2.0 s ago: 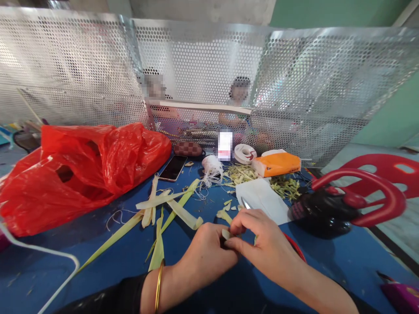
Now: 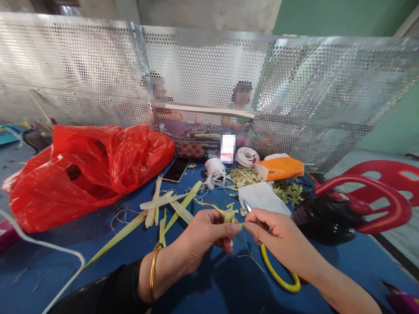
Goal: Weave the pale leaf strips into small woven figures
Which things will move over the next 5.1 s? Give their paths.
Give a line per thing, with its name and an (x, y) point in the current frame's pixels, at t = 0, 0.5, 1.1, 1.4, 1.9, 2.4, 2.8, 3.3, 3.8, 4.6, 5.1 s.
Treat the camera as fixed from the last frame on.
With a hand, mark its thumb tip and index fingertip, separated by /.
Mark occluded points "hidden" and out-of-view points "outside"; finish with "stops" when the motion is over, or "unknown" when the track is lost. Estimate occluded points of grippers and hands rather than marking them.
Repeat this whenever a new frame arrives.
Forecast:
pale leaf strip weaving: (230, 219) (229, 212) (229, 211) (227, 210) (227, 211) (241, 234) (245, 244) (244, 243) (232, 223) (230, 236) (233, 233)
left hand: (243, 227)/(236, 230) (238, 218)/(234, 228) (241, 220)/(240, 223) (237, 214)/(236, 221) (235, 213)/(233, 219) (247, 242)/(246, 254) (252, 254)/(248, 263) (254, 252)/(250, 262) (239, 222)/(233, 236) (250, 265)/(246, 271) (256, 274)/(253, 279)
right hand: (243, 223)/(251, 236) (254, 220)/(251, 214) (223, 241)/(228, 258) (222, 256)/(233, 274) (225, 271)/(238, 287) (239, 223)/(239, 227) (241, 221)/(248, 231) (236, 222)/(246, 236) (245, 225)/(253, 242) (231, 236)/(232, 236) (235, 232)/(241, 237)

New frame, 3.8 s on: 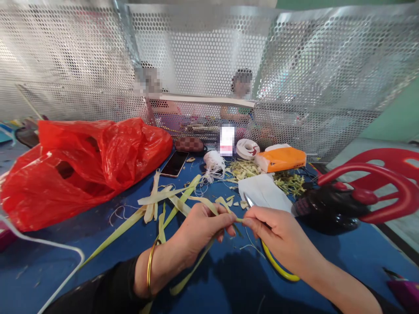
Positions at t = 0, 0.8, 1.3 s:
pale leaf strip weaving: (230, 216) (229, 230) (232, 226)
left hand: (238, 216)/(232, 229) (250, 258)/(245, 264) (256, 267)/(253, 271)
right hand: (244, 218)/(252, 235) (230, 230)/(231, 230) (233, 226)/(240, 231)

